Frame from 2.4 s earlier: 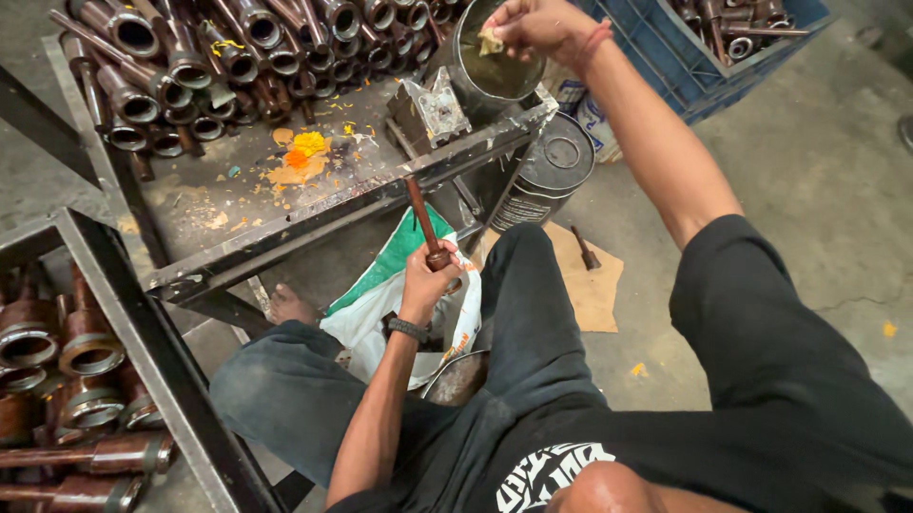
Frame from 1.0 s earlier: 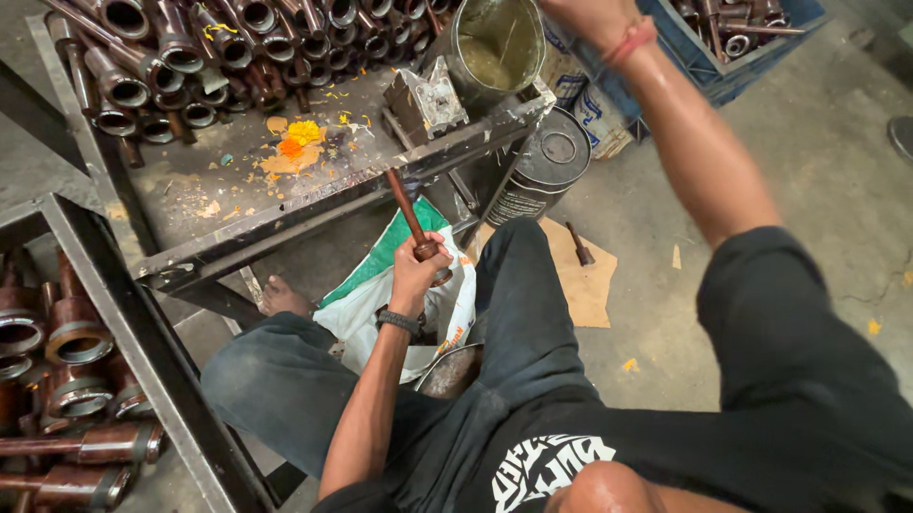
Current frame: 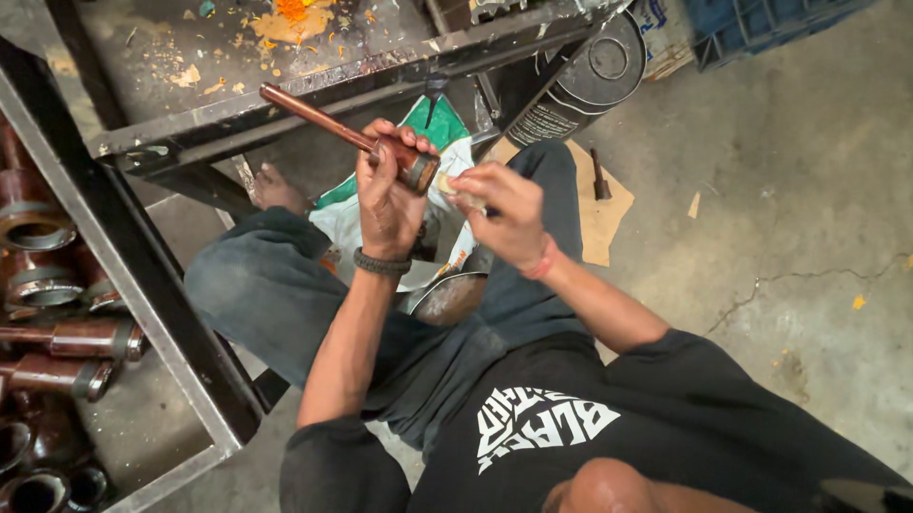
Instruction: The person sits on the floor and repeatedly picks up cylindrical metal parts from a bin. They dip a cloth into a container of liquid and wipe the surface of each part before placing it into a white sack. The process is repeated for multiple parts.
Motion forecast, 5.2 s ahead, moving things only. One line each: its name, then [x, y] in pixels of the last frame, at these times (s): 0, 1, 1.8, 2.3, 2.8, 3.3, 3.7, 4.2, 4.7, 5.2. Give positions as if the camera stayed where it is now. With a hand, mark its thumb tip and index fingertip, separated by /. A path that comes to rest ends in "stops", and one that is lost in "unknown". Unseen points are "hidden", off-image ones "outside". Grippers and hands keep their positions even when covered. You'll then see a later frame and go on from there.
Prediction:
small yellowish cloth: [447, 184] [481, 185] [493, 191] [474, 215] [475, 212] [491, 197] [506, 188] [492, 193] [485, 187] [480, 170]
brown cylindrical metal part with long stem: [359, 140] [387, 139] [425, 151] [392, 184] [399, 173] [421, 154] [441, 156] [423, 156] [390, 153] [391, 162]
left hand: [388, 149]/[391, 129] [440, 179]/[413, 130] [458, 168]/[455, 140] [396, 153]/[411, 177] [420, 148]/[413, 161] [435, 153]/[445, 141] [473, 186]/[451, 124] [458, 171]/[441, 132] [435, 164]/[416, 144] [451, 175]/[425, 157]
right hand: [456, 194]/[457, 179] [461, 190]/[453, 180] [489, 196]/[479, 185] [455, 226]/[450, 225] [477, 217]/[466, 197] [485, 199]/[482, 187] [500, 192]/[492, 187] [476, 201]/[470, 199] [494, 187]/[489, 187] [468, 162]/[468, 155]

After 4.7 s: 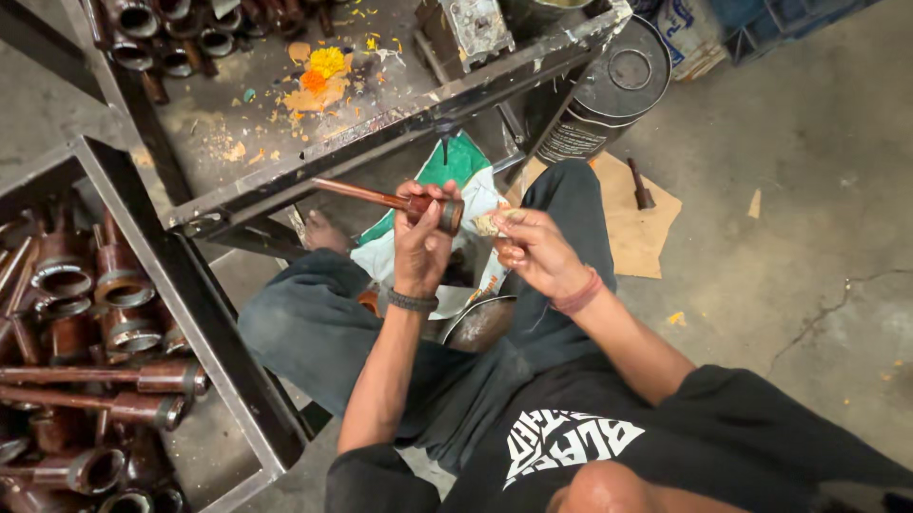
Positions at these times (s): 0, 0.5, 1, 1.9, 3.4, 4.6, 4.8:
small yellowish cloth: [489, 222] [479, 209] [468, 222] [452, 239] [460, 243] [494, 185] [505, 217]
left hand: [438, 207]/[420, 191] [455, 215]/[430, 202] [445, 208]/[423, 186] [424, 208]/[398, 194] [436, 204]/[401, 188] [425, 199]/[412, 188] [425, 201]/[413, 189]
right hand: [498, 222]/[493, 222] [466, 203]/[465, 197] [468, 217]/[465, 209] [458, 231]/[444, 222] [468, 229]/[455, 221] [494, 181]/[494, 178] [491, 211]/[492, 206]

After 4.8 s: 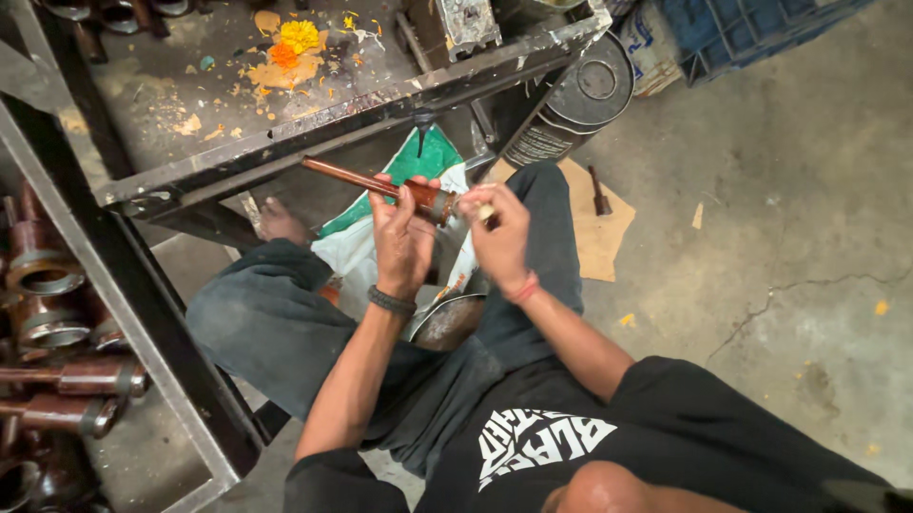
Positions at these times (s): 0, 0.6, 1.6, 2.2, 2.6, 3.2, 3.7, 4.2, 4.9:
small yellowish cloth: [484, 211] [465, 223] hidden [466, 206] [458, 206] [455, 219] [457, 223] [452, 228] outside
brown cylindrical metal part with long stem: [385, 188] [397, 172] hidden hidden hidden hidden hidden hidden hidden
brown cylindrical metal part with long stem: [66, 376] [66, 376] [66, 376] [66, 376] [66, 376] [66, 376] [27, 382] outside outside
left hand: [403, 190]/[391, 177] [441, 185]/[413, 166] [417, 209]/[406, 204] [415, 210]/[405, 205] [419, 218]/[410, 213] [198, 405]/[161, 402] [134, 316]/[90, 351] [102, 362]/[60, 388] outside
right hand: [469, 205]/[472, 200] [465, 213]/[464, 214] [483, 192]/[478, 187] [465, 196]/[466, 193] [457, 197]/[453, 194] [446, 206]/[440, 204] [443, 211]/[441, 212] [448, 216]/[445, 216] outside

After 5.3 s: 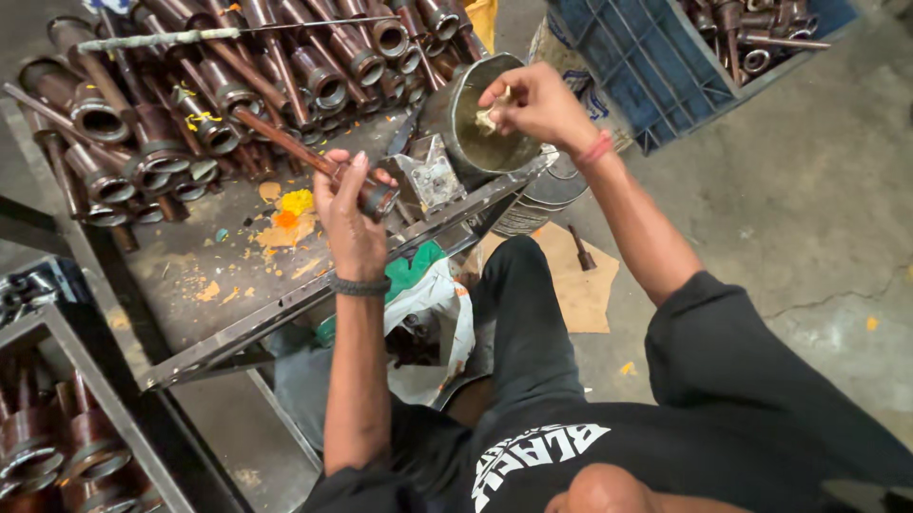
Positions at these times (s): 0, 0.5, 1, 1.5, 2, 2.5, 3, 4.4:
small yellowish cloth: [491, 114] [502, 109] [509, 66] [499, 111] [435, 223] [400, 248] [404, 235] [402, 254]
brown cylindrical metal part with long stem: [322, 164] [321, 214] [326, 194] [311, 201] [326, 210] [306, 219] [309, 212] [289, 229]
left hand: [359, 163]/[342, 158] [356, 209]/[341, 205] [359, 198]/[348, 190] [364, 234]/[331, 188] [353, 225]/[342, 195] [352, 227]/[331, 210] [335, 227]/[326, 189] [278, 259]/[314, 210]
right hand: [496, 115]/[487, 109] [498, 115]/[487, 106] [511, 89]/[504, 79] [490, 118]/[483, 109] [423, 217]/[420, 207] [381, 248]/[380, 245] [381, 239]/[382, 239] [381, 256]/[380, 255]

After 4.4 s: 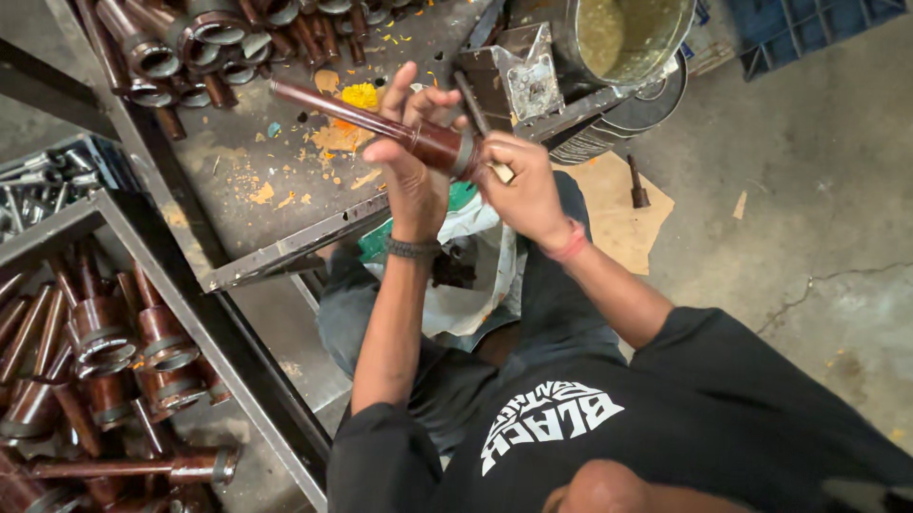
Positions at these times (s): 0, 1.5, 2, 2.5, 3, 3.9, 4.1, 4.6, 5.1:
small yellowish cloth: [501, 171] [460, 174] [487, 135] [456, 198] [454, 185] [453, 148] [457, 131] [513, 137] [526, 189]
brown cylindrical metal part with long stem: [385, 127] [364, 147] [384, 99] [366, 100] [363, 108] [364, 102] [367, 96] [407, 107] [447, 146]
left hand: [377, 164]/[414, 104] [392, 115]/[405, 128] [457, 142]/[400, 92] [433, 117]/[396, 99] [427, 110]/[394, 104] [427, 110]/[382, 85] [429, 106]/[388, 85] [422, 106]/[412, 91] [477, 173]/[445, 121]
right hand: [476, 171]/[476, 170] [463, 172]/[454, 163] [477, 121]/[470, 126] [462, 182]/[450, 172] [463, 167]/[450, 161] [462, 145]/[444, 135] [468, 130]/[451, 121] [505, 125]/[505, 123] [526, 189]/[518, 185]

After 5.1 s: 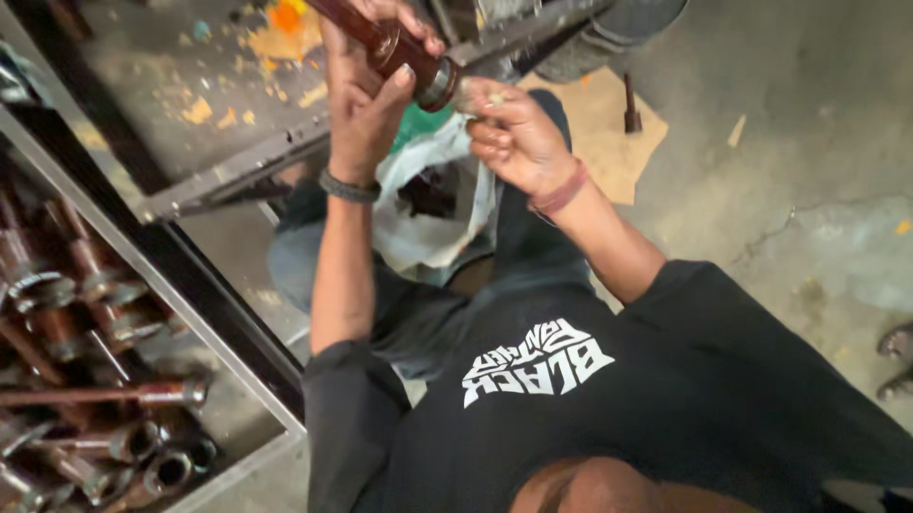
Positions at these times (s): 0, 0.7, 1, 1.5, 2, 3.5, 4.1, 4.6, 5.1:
small yellowish cloth: [485, 100] [583, 172] [595, 167] [595, 171] [586, 177] [604, 174] [511, 209] hidden hidden
left hand: [415, 75]/[375, 7] [471, 188]/[469, 184] [457, 184]/[457, 181] [452, 181]/[454, 178] [442, 170]/[440, 168] [487, 205]/[476, 211] [445, 168]/[437, 157] [437, 187]/[431, 177] [441, 198]/[436, 189]
right hand: [485, 100]/[476, 95] [589, 170]/[586, 171] [600, 163]/[596, 164] [599, 166]/[595, 167] [595, 172]/[591, 173] [611, 170]/[608, 171] [537, 208]/[513, 199] [487, 323]/[484, 309] [484, 301]/[480, 286]

